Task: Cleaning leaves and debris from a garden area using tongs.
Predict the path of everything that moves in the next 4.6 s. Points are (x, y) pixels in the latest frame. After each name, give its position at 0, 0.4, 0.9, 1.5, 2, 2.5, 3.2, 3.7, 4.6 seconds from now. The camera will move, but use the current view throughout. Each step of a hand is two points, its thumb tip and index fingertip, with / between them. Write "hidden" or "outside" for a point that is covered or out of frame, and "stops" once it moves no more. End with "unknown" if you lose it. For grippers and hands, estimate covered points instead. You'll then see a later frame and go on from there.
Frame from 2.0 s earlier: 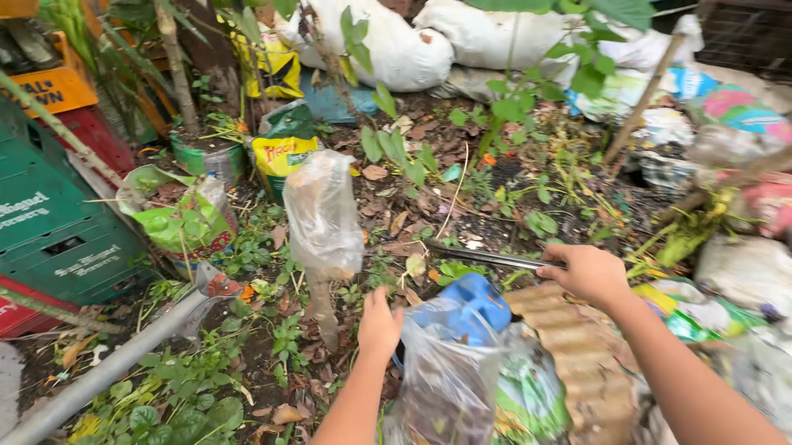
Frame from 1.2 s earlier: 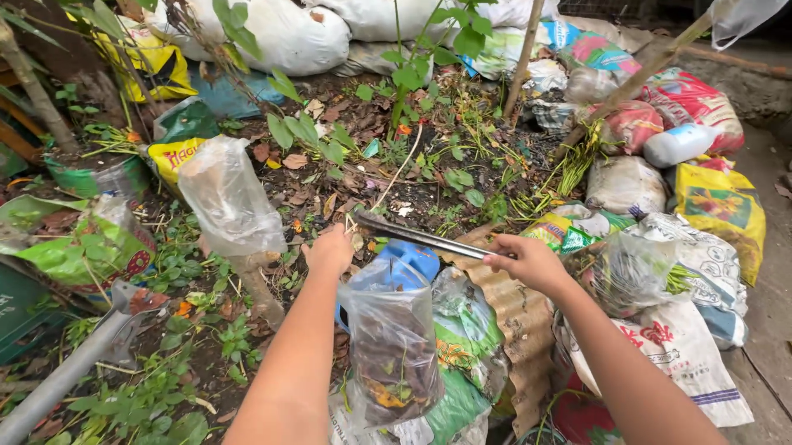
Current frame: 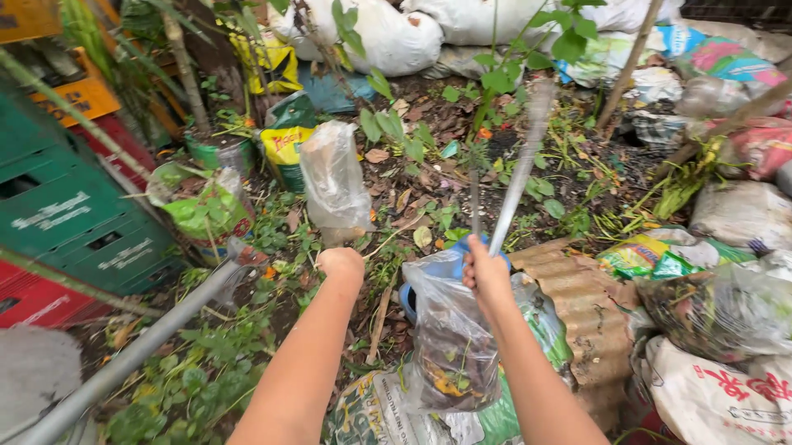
metal tongs: (505, 198) (374, 213) (405, 192) (425, 199) (451, 211) (473, 212) (527, 232) (505, 237) (528, 234)
thin pale twig: (391, 236) (387, 266) (365, 252) (381, 249) (361, 218) (394, 183) (447, 125) (487, 232) (444, 249)
left hand: (349, 272)/(346, 270) (376, 274)/(372, 270) (364, 232)/(368, 242) (391, 256)/(383, 263) (365, 237)/(359, 247) (422, 265)/(426, 277) (445, 150)/(440, 155) (475, 240)/(468, 238) (481, 292)/(478, 288)
right hand: (466, 239)/(469, 259) (410, 275)/(415, 256) (393, 265)/(395, 261) (398, 271)/(398, 257) (425, 286)/(419, 279) (434, 231)/(437, 219) (484, 287)/(487, 295) (478, 290)/(509, 296) (500, 297)/(504, 295)

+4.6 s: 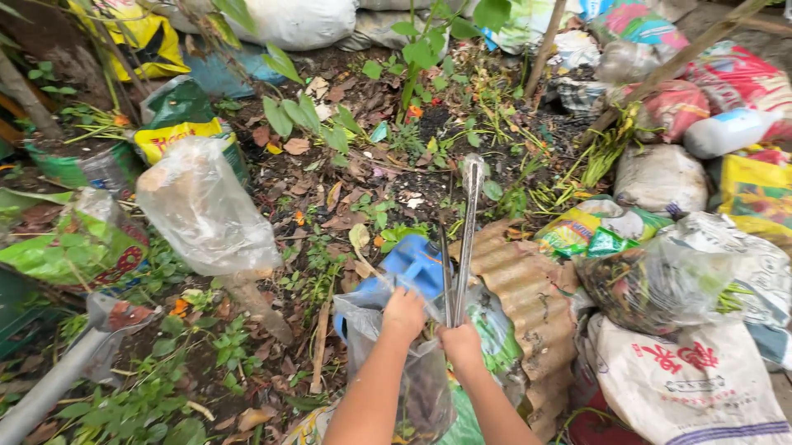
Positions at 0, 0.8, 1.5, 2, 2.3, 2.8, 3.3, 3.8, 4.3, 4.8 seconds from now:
metal tongs: (463, 247) (442, 233) (261, 408) (283, 416) (300, 403) (304, 375) (296, 376) (302, 370) (310, 392) (299, 409)
flat wooden stick: (322, 340) (322, 340) (322, 340) (322, 340) (322, 340) (322, 340) (322, 340) (313, 348) (310, 367) (297, 364)
clear plastic bag of dead leaves: (411, 371) (403, 389) (382, 363) stops
left hand: (419, 316)/(416, 310) (407, 323)/(418, 312) (186, 444)/(181, 428) outside outside outside outside outside (255, 443)/(254, 430) (290, 424)/(284, 421)
right hand: (440, 327)/(445, 322) (441, 313)/(469, 317) (311, 422)/(344, 415) (309, 401)/(321, 406) (324, 381)/(333, 386) (319, 383)/(324, 384) (308, 379)/(317, 384) (318, 382)/(325, 385) (325, 411)/(339, 394) (324, 432)/(340, 431)

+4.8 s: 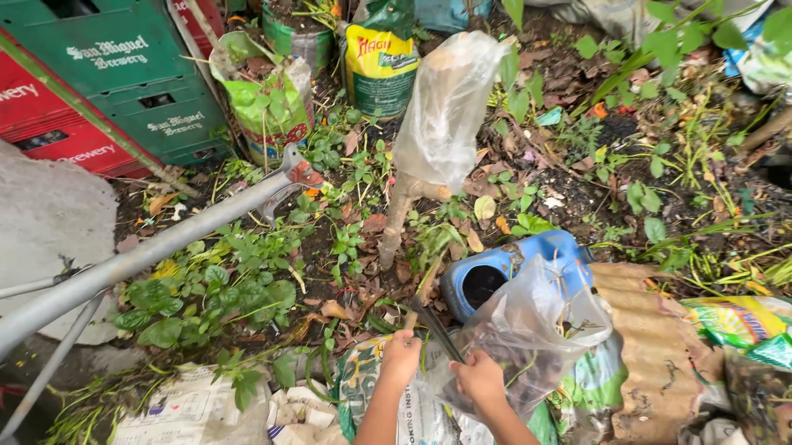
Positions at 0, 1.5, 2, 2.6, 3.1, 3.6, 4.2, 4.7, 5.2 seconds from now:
metal tongs: (438, 333) (637, 273) outside outside outside (764, 359) (471, 299) (408, 307) (411, 294)
flat wooden stick: (422, 294) (457, 246) (571, 326) outside outside hidden hidden hidden hidden
left hand: (417, 340)/(409, 333) (406, 282)/(418, 283) (521, 374)/(529, 380) outside outside (682, 433)/(679, 431) (423, 300)/(423, 293) (367, 305)/(370, 295) (344, 306)/(347, 300)
right hand: (453, 364)/(468, 372) (647, 316)/(609, 340) (645, 341)/(646, 336) outside outside outside (499, 328)/(512, 340) (425, 319)/(439, 316) (426, 302)/(437, 298)

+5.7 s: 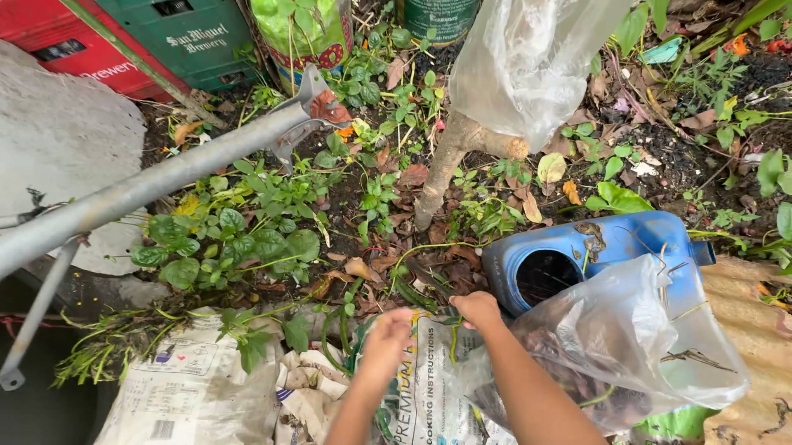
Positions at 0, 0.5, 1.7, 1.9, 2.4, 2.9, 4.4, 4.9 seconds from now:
metal tongs: (433, 283) (451, 293) (581, 343) outside outside outside outside outside
clear plastic bag of dead leaves: (619, 349) (619, 349) (619, 349) (619, 349) (634, 411) (612, 388) (576, 397) (575, 402)
clump of dry brown leaves: (448, 262) (452, 268) (514, 296) (668, 291) outside outside (701, 390) (711, 428)
left hand: (404, 328)/(408, 315) (412, 361)/(417, 352) (484, 347)/(487, 332) (588, 363)/(595, 343) (754, 375)/(707, 348) (649, 341)/(655, 308) (611, 353)/(587, 268) (602, 365)/(574, 278)
right hand: (451, 298)/(462, 313) (474, 306)/(471, 310) (634, 415)/(644, 433) outside outside outside outside outside

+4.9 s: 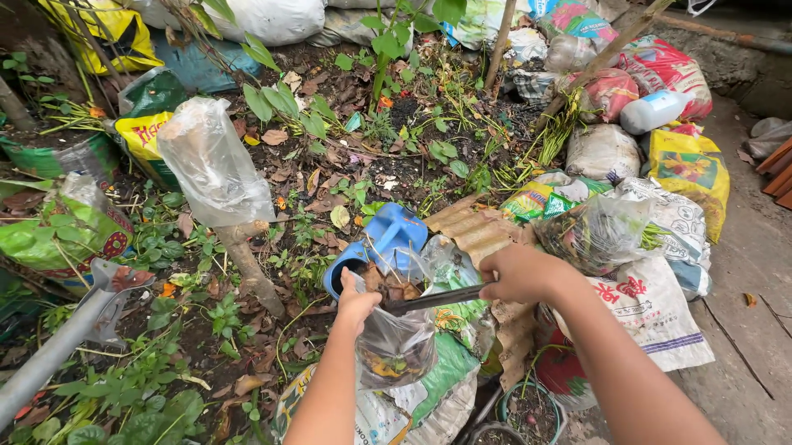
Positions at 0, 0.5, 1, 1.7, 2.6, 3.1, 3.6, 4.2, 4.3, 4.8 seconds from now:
metal tongs: (436, 299) (422, 318) (421, 265) (434, 278) (444, 281) (450, 282) (417, 235) (306, 343) (311, 357) (316, 332)
clear plastic bag of dead leaves: (396, 331) (398, 335) (398, 339) (394, 342) (403, 346) (400, 341) (398, 323) (411, 293) stops
left hand: (377, 299)/(345, 269) (385, 312)/(352, 277) (379, 317)/(347, 282) (374, 308)/(340, 278) (399, 297)/(370, 264) (381, 295)/(359, 268) (367, 284)/(349, 267) (260, 384)/(259, 373) (253, 386)/(249, 372) (228, 389)/(225, 377)
right hand: (486, 298)/(497, 288) (452, 315)/(459, 302) (475, 255)/(500, 257) (487, 266)/(499, 267) (425, 320)/(427, 308) (486, 262)/(524, 268) (477, 249)/(488, 270) (334, 351)/(363, 360) (333, 361)/(357, 353) (339, 325)/(343, 323)

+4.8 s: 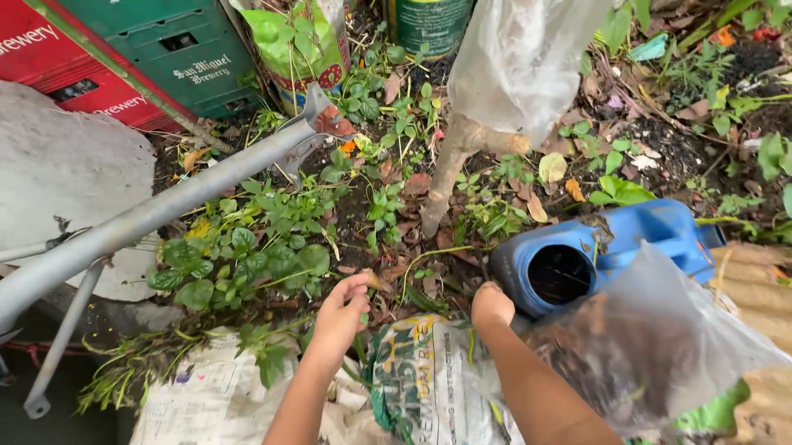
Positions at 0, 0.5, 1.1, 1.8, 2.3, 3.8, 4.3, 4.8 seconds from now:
metal tongs: (458, 284) (468, 286) (452, 252) (451, 253) (457, 265) outside outside (729, 298)
clear plastic bag of dead leaves: (643, 346) (643, 346) (643, 346) (643, 346) (643, 346) (639, 418) outside (663, 422)
small bunch of dry brown leaves: hidden hidden (437, 247) (439, 234) (446, 228) outside outside hidden
left hand: (363, 300)/(366, 283) (372, 304)/(375, 288) (376, 300)/(381, 288) (376, 307)/(379, 296) (399, 298)/(403, 285) (706, 370)/(706, 361) (706, 386)/(709, 381) (602, 302)/(599, 276)
right hand: (486, 296)/(490, 296) (492, 296)/(494, 297) (466, 271)/(482, 268) (467, 264)/(468, 261) (472, 288)/(485, 287) outside outside outside

